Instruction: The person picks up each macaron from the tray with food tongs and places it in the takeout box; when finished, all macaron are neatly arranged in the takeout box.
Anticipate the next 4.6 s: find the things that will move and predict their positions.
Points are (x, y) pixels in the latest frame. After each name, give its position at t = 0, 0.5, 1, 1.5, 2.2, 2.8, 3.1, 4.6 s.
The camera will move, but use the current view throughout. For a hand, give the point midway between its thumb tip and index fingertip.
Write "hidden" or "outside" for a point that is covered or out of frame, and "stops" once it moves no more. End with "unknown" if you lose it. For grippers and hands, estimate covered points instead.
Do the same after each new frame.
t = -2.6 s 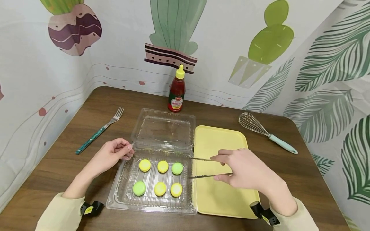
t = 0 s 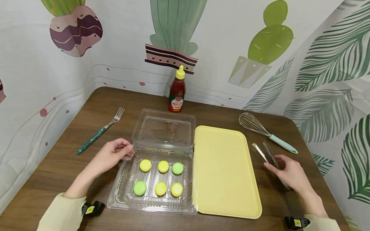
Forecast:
right hand: (271, 162) (269, 164) (269, 165) (269, 166) (272, 158) (249, 141) (235, 133) (196, 131)

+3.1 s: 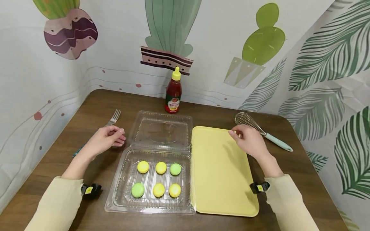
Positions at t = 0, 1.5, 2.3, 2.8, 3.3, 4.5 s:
clear plastic hinged takeout box: (156, 165) (155, 165) (156, 155) (158, 146) (158, 149) (156, 165)
left hand: (124, 132) (135, 129) (133, 120) (130, 115) (127, 119) (121, 149)
right hand: (231, 133) (193, 132) (195, 123) (198, 119) (201, 123) (200, 161)

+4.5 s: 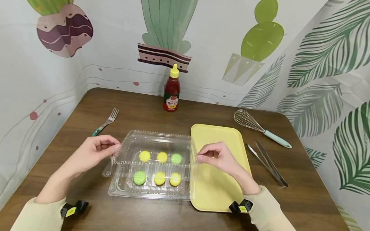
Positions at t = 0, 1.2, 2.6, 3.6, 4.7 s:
clear plastic hinged takeout box: (154, 164) (156, 165) (157, 163) (158, 158) (159, 157)
left hand: (119, 148) (122, 159) (121, 167) (120, 172) (119, 182)
right hand: (199, 160) (194, 166) (193, 172) (195, 180) (195, 186)

